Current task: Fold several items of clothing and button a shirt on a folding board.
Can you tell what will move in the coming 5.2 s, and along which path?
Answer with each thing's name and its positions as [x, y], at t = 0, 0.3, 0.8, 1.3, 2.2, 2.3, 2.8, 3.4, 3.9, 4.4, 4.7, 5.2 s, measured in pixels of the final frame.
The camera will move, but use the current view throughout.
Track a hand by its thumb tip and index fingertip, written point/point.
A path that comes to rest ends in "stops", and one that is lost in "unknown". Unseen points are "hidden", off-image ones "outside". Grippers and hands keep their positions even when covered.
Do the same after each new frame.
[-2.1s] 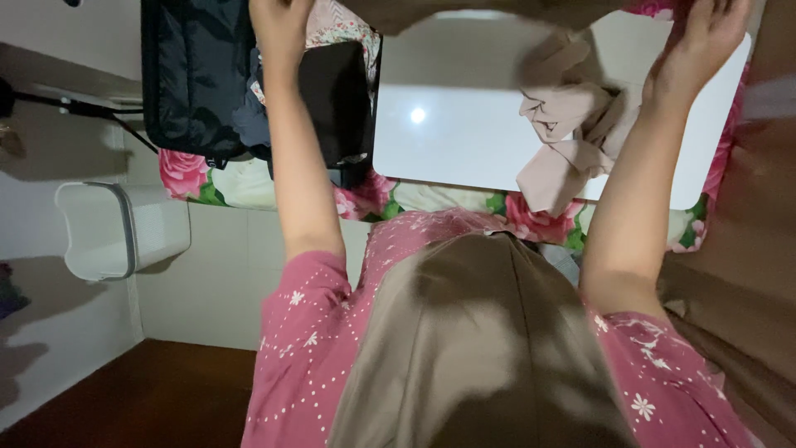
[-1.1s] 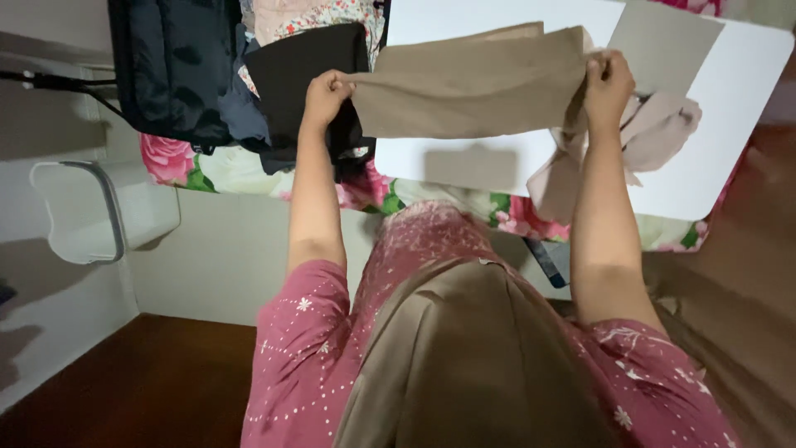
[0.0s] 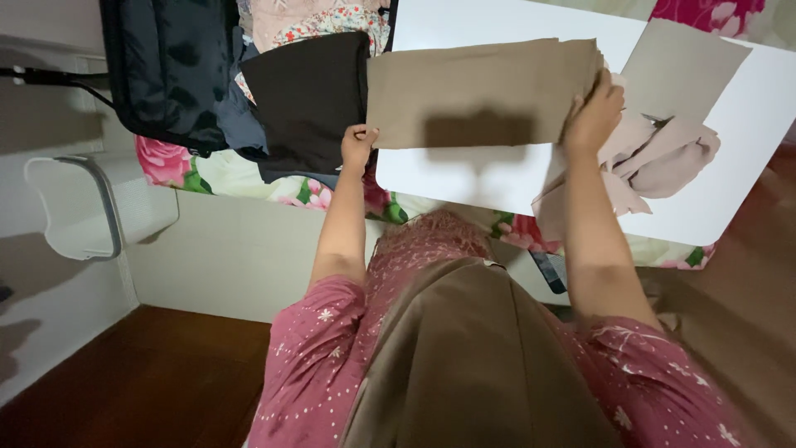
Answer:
tan brown cloth: [479, 95] [481, 92] [492, 92] [484, 76] [490, 83] [489, 79] [489, 77] [487, 70] [490, 76] [488, 71] [482, 108] [486, 91]
left hand: [378, 127]/[369, 127] [386, 119]/[385, 116] [404, 100]/[414, 98] [439, 93]/[446, 70] [461, 183]/[481, 170] [458, 177]/[473, 168] [437, 153]/[443, 146] [439, 106]/[433, 102] [433, 132]/[429, 114] [433, 141]/[436, 135] [432, 157]/[435, 152] [447, 84]/[443, 84]
right hand: [582, 95]/[606, 69] [442, 136]/[455, 96] [431, 136]/[415, 115] [487, 105]/[478, 100] [530, 114]/[530, 111] [491, 138]/[512, 113] [494, 155]/[491, 138] [508, 105]/[514, 100] [502, 133]/[516, 121] [493, 146]/[492, 138] [493, 167]/[492, 156] [529, 88]/[530, 83]

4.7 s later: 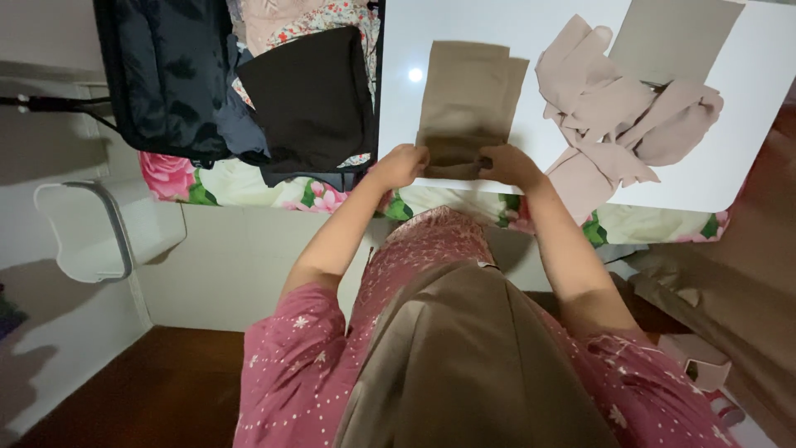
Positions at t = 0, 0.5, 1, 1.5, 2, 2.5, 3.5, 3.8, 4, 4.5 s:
tan brown cloth: [469, 109] [472, 93] [472, 90] [468, 88] [462, 90] stops
black button-up shirt: [308, 100] [308, 100] [308, 100] [308, 100] [308, 100] [308, 100] [273, 124] [284, 147] [279, 143] [266, 129]
left hand: [422, 161]/[425, 157] [431, 89]/[428, 89] [433, 91]/[422, 62] [464, 111]/[456, 70] [420, 123]/[407, 93] [334, 164]/[313, 122] [321, 107]/[320, 92] [344, 117]/[345, 106] [359, 146]/[323, 91] [309, 103]/[308, 71]
right hand: [483, 168]/[482, 156] [512, 86]/[513, 81] [523, 82]/[534, 61] [465, 102]/[473, 67] [465, 105]/[481, 69] [415, 143]/[409, 108] [353, 142]/[351, 96] [352, 118]/[352, 104] [361, 105]/[366, 100] [341, 117]/[344, 95]

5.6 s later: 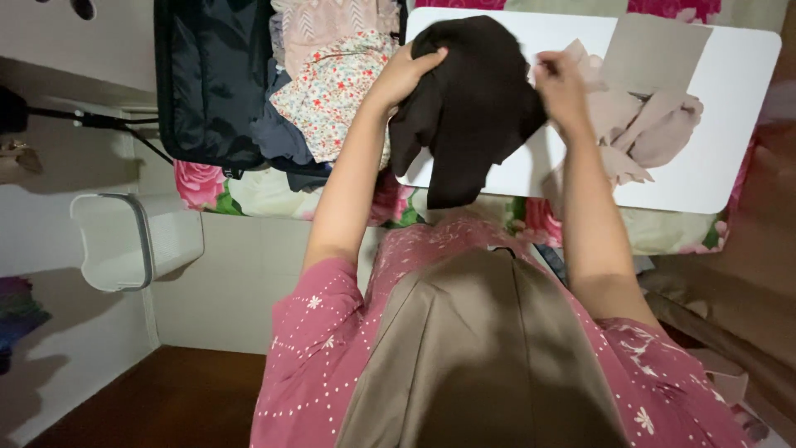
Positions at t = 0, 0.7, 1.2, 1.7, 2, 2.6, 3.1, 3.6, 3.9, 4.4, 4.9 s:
black button-up shirt: [468, 106] [466, 98] [478, 90] [473, 103] [447, 88] [419, 96] [419, 99] [416, 99] [417, 99] [420, 104] [424, 111]
left hand: [443, 51]/[445, 46] [424, 55]/[425, 54] [330, 47]/[335, 42] outside [360, 76]/[381, 95] [318, 121]/[321, 111] [304, 115]/[306, 106] [297, 115]/[303, 110] [301, 112]/[304, 115] [298, 94]/[300, 95] [307, 116]/[313, 115]
right hand: [530, 70]/[538, 56] [545, 43]/[541, 36] [629, 41]/[628, 49] [518, 134]/[517, 128] [404, 137]/[395, 130] [497, 131]/[511, 111] [547, 71]/[559, 57] [502, 132]/[523, 133] [506, 125]/[527, 128] [557, 127]/[540, 131] [493, 145]/[516, 153]

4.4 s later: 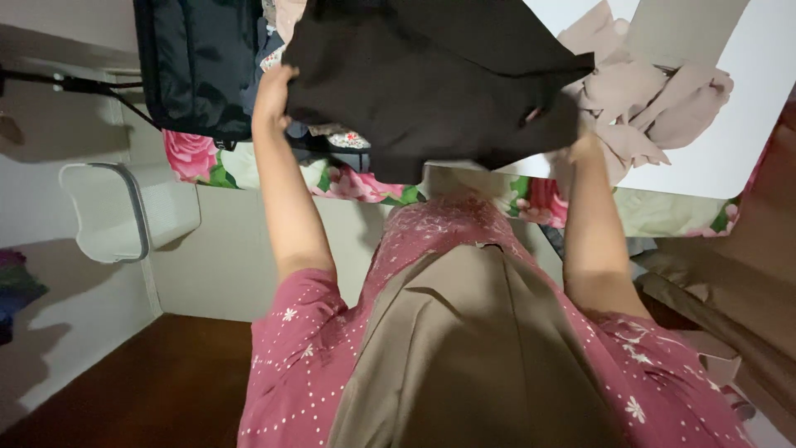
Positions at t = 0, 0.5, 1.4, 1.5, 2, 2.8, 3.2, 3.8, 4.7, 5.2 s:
black button-up shirt: [425, 80] [429, 87] [431, 82] [432, 81] [424, 82] [459, 74] [466, 66] [468, 64] [446, 59] [448, 52]
left hand: [295, 69]/[297, 69] [305, 93]/[311, 91] [317, 80]/[323, 69] [316, 76]/[323, 67] [290, 77]/[292, 63] [389, 83]/[392, 76] [400, 92]/[384, 79] [382, 103]/[377, 100] [387, 56]/[377, 44] [394, 49]/[379, 39]
right hand: [572, 105]/[553, 108] [503, 123]/[526, 132] [472, 150]/[468, 157] [471, 151]/[466, 156] [524, 142]/[521, 151] [410, 74]/[406, 65] [396, 89]/[383, 67] [389, 80]/[381, 77] [393, 51]/[391, 49] [394, 55]/[392, 40]

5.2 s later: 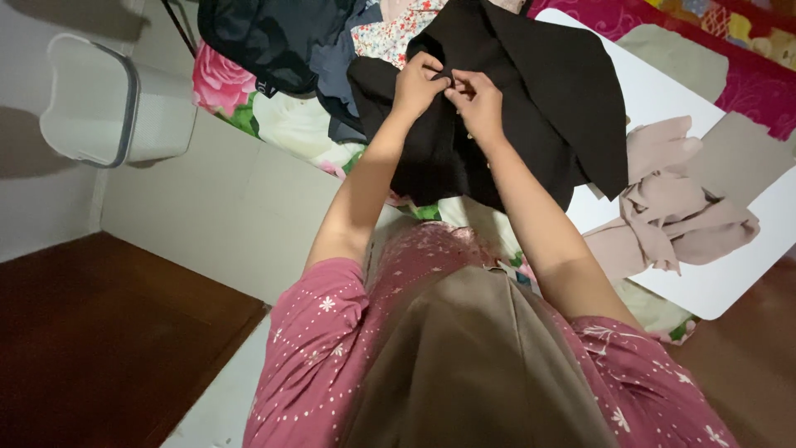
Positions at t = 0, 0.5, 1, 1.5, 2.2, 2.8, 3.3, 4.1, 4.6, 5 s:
left hand: [449, 79]/[439, 66] [453, 83]/[453, 68] [448, 82]/[443, 76] [446, 82]/[442, 69] [450, 85]/[445, 71] [453, 86]/[452, 70] [422, 29]/[418, 17] [409, 96]/[398, 100] [410, 106]/[394, 116] [417, 94]/[410, 101]
right hand: [449, 86]/[452, 72] [455, 89]/[457, 79] [454, 94]/[459, 85] [457, 90]/[457, 83] [457, 93]/[459, 86] [451, 92]/[455, 88] [444, 117]/[453, 117] [436, 113]/[431, 108] [422, 90]/[429, 84] [431, 93]/[430, 90]

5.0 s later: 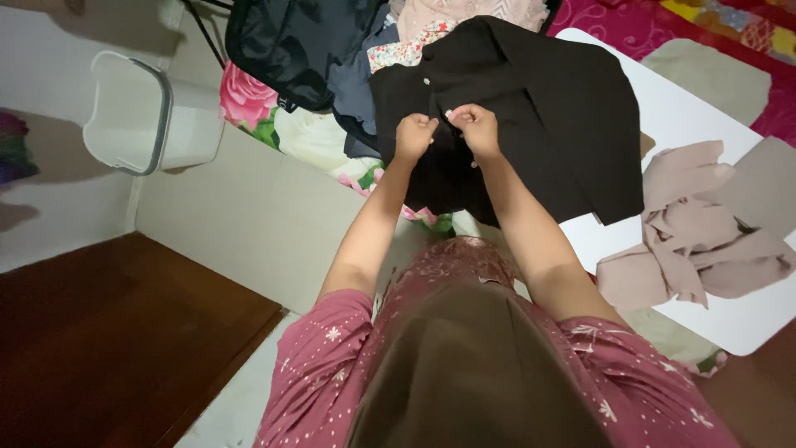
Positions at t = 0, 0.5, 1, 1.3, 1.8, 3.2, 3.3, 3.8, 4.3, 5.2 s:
black button-up shirt: [512, 119] [514, 125] [521, 130] [524, 129] [527, 130] [516, 131] [517, 133] [518, 141] [509, 139] [512, 131]
left hand: [438, 117]/[432, 124] [449, 118]/[450, 120] [462, 121]/[461, 123] [471, 117]/[467, 121] [470, 120]/[468, 119] [440, 147]/[451, 125] [445, 156]/[450, 134] [448, 159]/[454, 149] [455, 160]/[451, 147] [466, 142]/[458, 131]
right hand: [452, 118]/[451, 115] [462, 121]/[464, 124] [468, 125]/[469, 125] [463, 133]/[476, 124] [476, 127]/[480, 124] [490, 137]/[488, 130] [475, 147]/[478, 138] [467, 156]/[474, 149] [466, 151]/[468, 148] [487, 142]/[484, 141]

